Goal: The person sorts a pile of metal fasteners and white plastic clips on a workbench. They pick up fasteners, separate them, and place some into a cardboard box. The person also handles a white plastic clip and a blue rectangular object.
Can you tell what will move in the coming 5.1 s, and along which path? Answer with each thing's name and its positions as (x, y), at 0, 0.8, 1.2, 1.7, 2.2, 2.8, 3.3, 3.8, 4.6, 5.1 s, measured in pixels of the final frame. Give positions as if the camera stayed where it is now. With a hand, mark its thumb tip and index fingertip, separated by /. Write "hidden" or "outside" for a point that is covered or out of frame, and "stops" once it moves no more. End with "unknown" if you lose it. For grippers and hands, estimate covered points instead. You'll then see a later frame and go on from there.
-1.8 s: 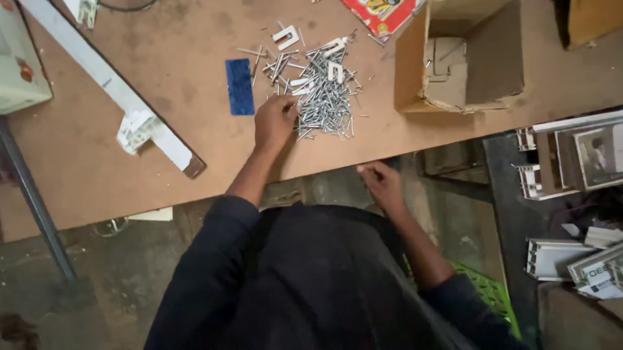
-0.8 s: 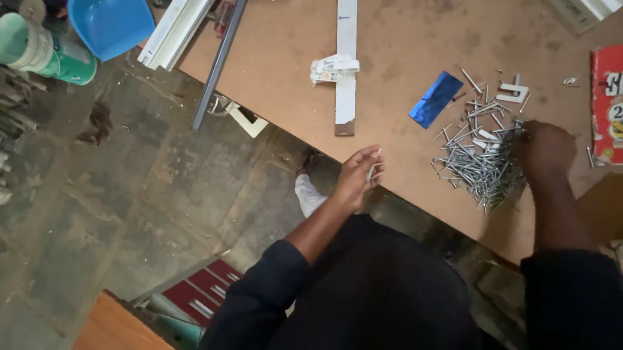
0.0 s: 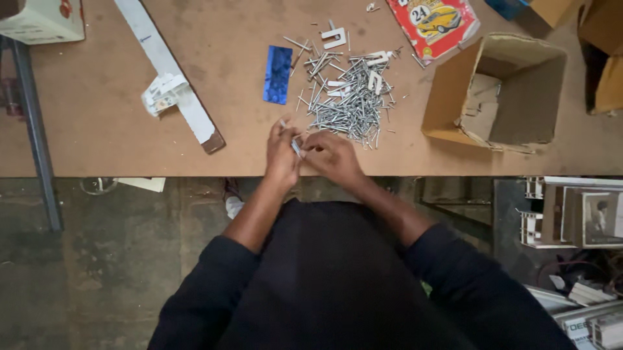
bunch of long silver screws: (294, 144) (266, 185) (282, 155) (302, 162) (336, 157) (338, 173) (352, 169) (334, 178) (334, 184) (355, 171)
left hand: (292, 128)/(289, 115) (258, 169)/(262, 162) (267, 143)/(277, 130) (298, 141)/(306, 134) (341, 160)/(341, 150) (337, 184)/(350, 175) (343, 187)/(350, 177) (334, 165)/(338, 156) (331, 201)/(345, 161) (334, 204)/(333, 153)
right hand: (309, 153)/(309, 143) (355, 71)/(355, 65) (367, 87)/(370, 68) (334, 152)/(324, 147) (354, 150)/(336, 157) (351, 158)/(329, 166) (346, 170)/(339, 157) (350, 162)/(329, 165) (351, 165)/(325, 169) (364, 162)/(349, 161)

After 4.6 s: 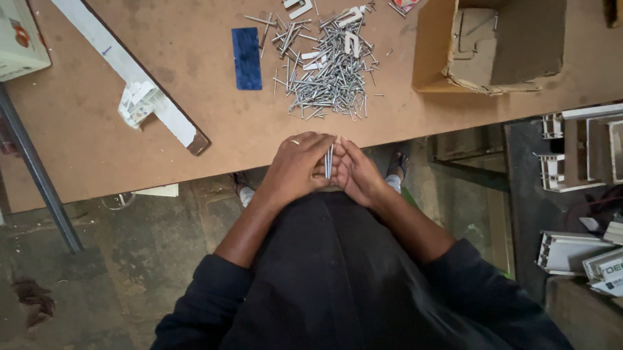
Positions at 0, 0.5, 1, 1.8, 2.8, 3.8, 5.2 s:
bunch of long silver screws: (329, 162) (349, 145) hidden hidden hidden hidden hidden
bunch of long silver screws: hidden hidden hidden hidden (287, 145) (367, 155) (351, 151)
left hand: (329, 180)/(334, 136) (331, 184)/(321, 130) (311, 157)/(303, 133) (297, 81)/(297, 76) (291, 126)/(295, 129) (319, 104)/(318, 102) (309, 108)/(304, 102)
right hand: (345, 139)/(319, 148) (357, 133)/(341, 136) (529, 15)/outside (372, 163)/(371, 158) (330, 107)/(326, 103) (375, 139)/(360, 139) (365, 132)/(343, 134)

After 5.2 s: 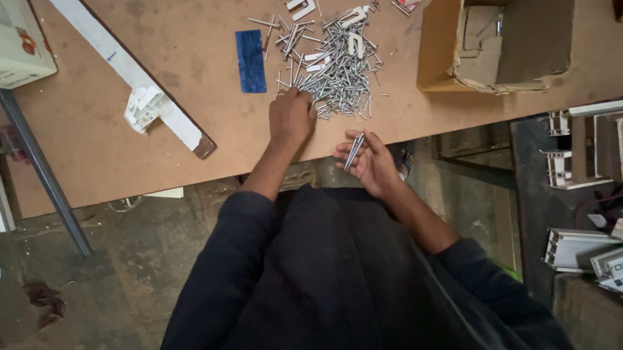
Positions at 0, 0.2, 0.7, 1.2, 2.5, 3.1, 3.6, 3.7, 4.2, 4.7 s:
bunch of long silver screws: (355, 151) (355, 153) (355, 151) (354, 148) (368, 151) (349, 146) (361, 165) (363, 157) (358, 137) (344, 158)
left hand: (313, 109)/(308, 103) (309, 106)/(305, 100) (288, 106)/(288, 101) (264, 97)/(263, 90) (303, 106)/(303, 103) (308, 106)/(307, 98) (286, 95)/(284, 97) (281, 92)/(281, 96) (327, 118)/(329, 114) (334, 143)/(342, 132)
right hand: (369, 132)/(348, 134) (369, 133)/(348, 135) (371, 130)/(348, 134) (368, 127)/(345, 133) (385, 131)/(362, 135) (349, 124)/(339, 125) (373, 144)/(351, 148) (378, 137)/(354, 141) (370, 114)/(349, 117) (353, 138)/(336, 148)

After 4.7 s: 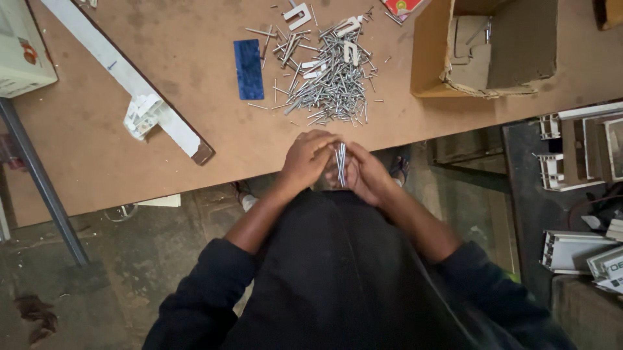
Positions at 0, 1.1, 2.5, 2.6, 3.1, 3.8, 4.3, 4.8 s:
bunch of long silver screws: (341, 163) (463, 48) (463, 48) (463, 48) (463, 48) (463, 48) (463, 48) hidden
bunch of long silver screws: hidden hidden (385, 162) (377, 176) (362, 167) (332, 167) (400, 113) (464, 32)
left hand: (331, 148)/(339, 137) (295, 168)/(293, 151) (286, 70)/(280, 60) (285, 70)/(281, 60) (273, 73)/(272, 68) (325, 147)/(324, 143) (301, 150)/(299, 131) (304, 106)/(305, 93)
right hand: (350, 143)/(333, 154) (505, 39)/(514, 14) (401, 135)/(391, 141) (389, 149)/(381, 154) (375, 142)/(361, 143) (341, 133)/(321, 145) (423, 92)/(408, 89) (509, 44)/(523, 29)

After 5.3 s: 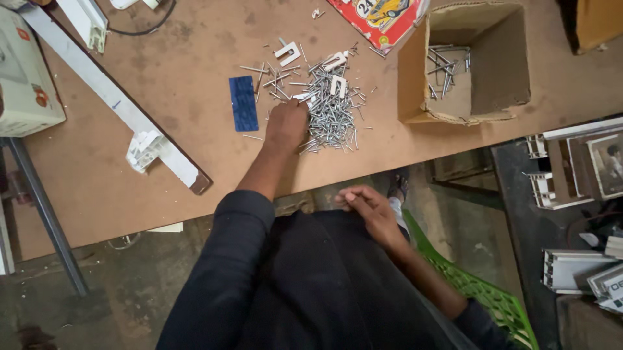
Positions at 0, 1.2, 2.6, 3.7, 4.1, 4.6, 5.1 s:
bunch of long silver screws: hidden (325, 142) (354, 200) (337, 175) (336, 175) (382, 148) hidden
left hand: (300, 122)/(301, 112) (321, 159)/(319, 148) (313, 115)/(310, 109) (337, 163)/(325, 163) (326, 156)/(331, 145) (314, 165)/(317, 145) (315, 135)/(312, 123)
right hand: (353, 194)/(345, 192) (327, 149)/(316, 142) (353, 192)/(345, 195) (353, 150)/(329, 163) (352, 155)/(326, 168) (388, 131)/(380, 122) (437, 127)/(460, 104)

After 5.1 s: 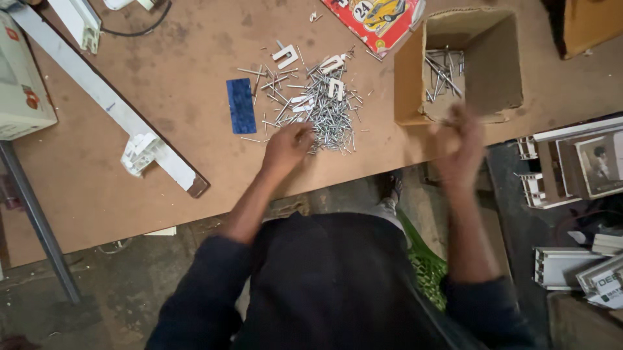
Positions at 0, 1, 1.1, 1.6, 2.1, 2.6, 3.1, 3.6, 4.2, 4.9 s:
bunch of long silver screws: hidden hidden hidden hidden hidden hidden hidden (326, 188) (345, 184) (373, 199)
left hand: (312, 137)/(309, 125) (316, 98)/(307, 105) (316, 98)/(307, 105) (318, 104)/(307, 108) (297, 82)/(299, 79) (306, 80)/(298, 82) (298, 83)/(295, 84) (314, 171)/(315, 165) (324, 162)/(325, 150) (267, 88)/(265, 86)
right hand: (432, 129)/(454, 107) (345, 214)/(347, 204) (345, 216)/(346, 207) (345, 217)/(347, 207) (354, 214)/(355, 205) (363, 211)/(364, 202) (360, 200)/(357, 194) (327, 177)/(316, 175) (352, 172)/(343, 169) (380, 189)/(376, 186)

